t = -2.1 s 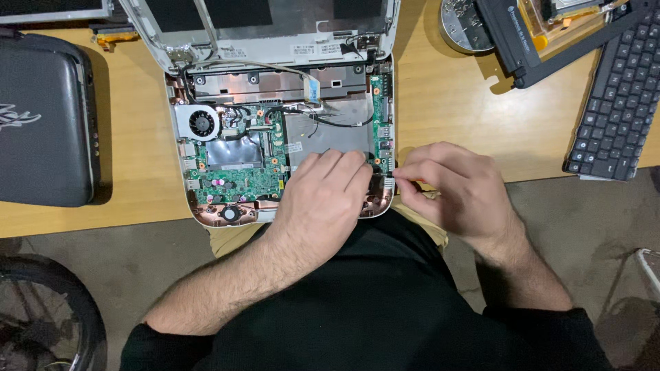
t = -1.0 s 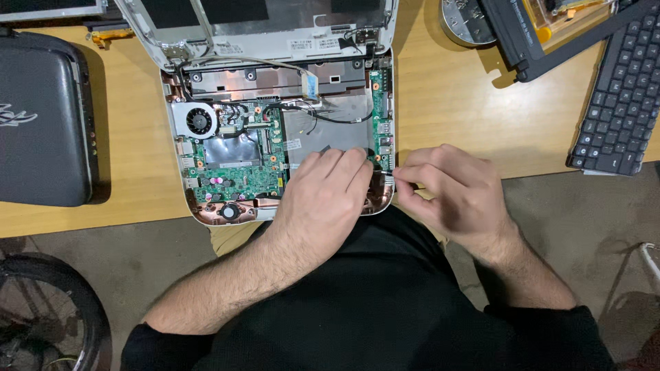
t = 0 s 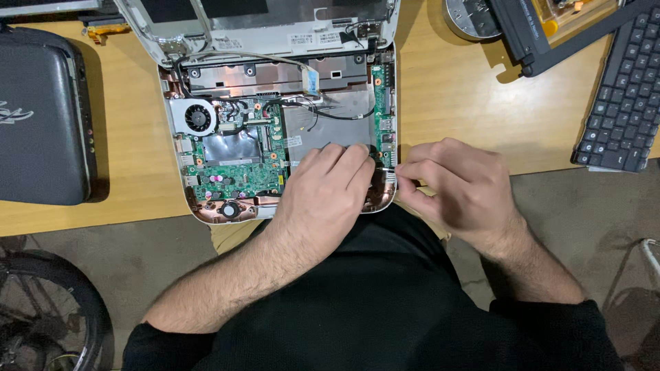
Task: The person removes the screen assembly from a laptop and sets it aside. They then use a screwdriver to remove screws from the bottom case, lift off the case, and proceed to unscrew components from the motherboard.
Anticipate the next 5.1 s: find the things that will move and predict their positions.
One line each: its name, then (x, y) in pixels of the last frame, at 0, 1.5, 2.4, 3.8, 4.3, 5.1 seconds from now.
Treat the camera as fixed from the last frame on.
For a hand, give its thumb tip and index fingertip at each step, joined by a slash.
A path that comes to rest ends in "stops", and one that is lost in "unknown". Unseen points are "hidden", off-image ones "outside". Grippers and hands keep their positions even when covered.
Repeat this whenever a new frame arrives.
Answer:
red and orange screwdriver: (426, 182) (427, 183) (435, 162) (417, 41) (413, 39) (410, 35)
left hand: (362, 170)/(364, 167) (369, 174)/(366, 178) (336, 174)/(343, 147) (409, 201)/(385, 112) stops
right hand: (405, 164)/(408, 175) (396, 173)/(402, 177) (420, 161)/(424, 156) (393, 53)/(443, 28) (393, 50)/(433, 27) (403, 48)/(424, 4)

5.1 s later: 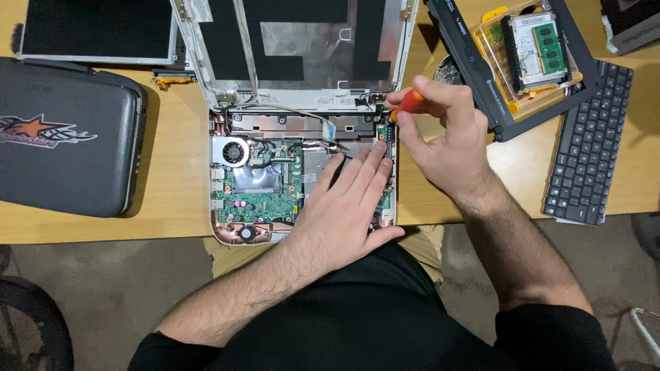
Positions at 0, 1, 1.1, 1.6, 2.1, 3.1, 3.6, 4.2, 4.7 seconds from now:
right hand: (403, 112)/(419, 85) (392, 101)/(426, 87) (398, 102)/(425, 84) (399, 102)/(411, 83) (391, 109)/(417, 94) (405, 101)/(411, 83) (418, 108)/(419, 94) (404, 100)/(411, 79) (402, 103)/(408, 79)

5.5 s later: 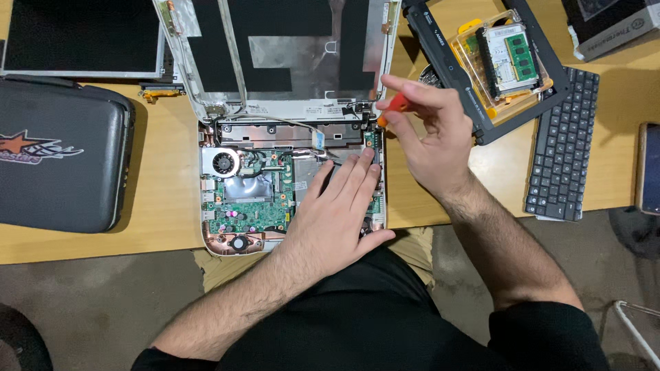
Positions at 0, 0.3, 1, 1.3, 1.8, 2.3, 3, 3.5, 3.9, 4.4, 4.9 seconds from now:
red and orange screwdriver: (394, 107) (392, 111) (393, 105) (388, 112) (397, 108) (401, 108) (398, 115) (402, 109) (432, 104) (495, 130) (486, 92)
right hand: (387, 111)/(403, 91) (375, 117)/(395, 92) (382, 109)/(397, 84) (367, 117)/(388, 98) (382, 112)/(409, 99) (386, 106)/(402, 88) (403, 115)/(398, 98) (388, 110)/(405, 81) (409, 104)/(449, 65) (454, 121)/(503, 111) (455, 89)/(469, 89)

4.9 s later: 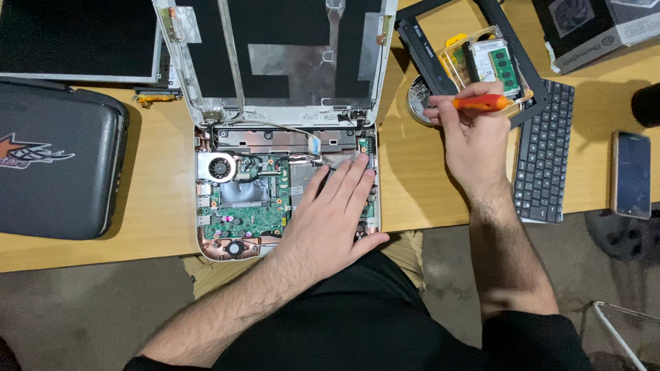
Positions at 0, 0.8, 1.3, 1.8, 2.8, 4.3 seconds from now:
red and orange screwdriver: (475, 103) (482, 149) (433, 194) (430, 196) (377, 206) (373, 212)
left hand: (389, 239)/(371, 170) (345, 225)/(347, 203) (341, 223)/(340, 203) (345, 221)/(345, 204) (327, 212)/(328, 207) (329, 213)/(327, 206)
right hand: (447, 100)/(459, 100) (445, 133)/(459, 130) (405, 170)/(402, 175) (403, 171)/(398, 176) (349, 204)/(364, 195) (347, 207)/(358, 203)

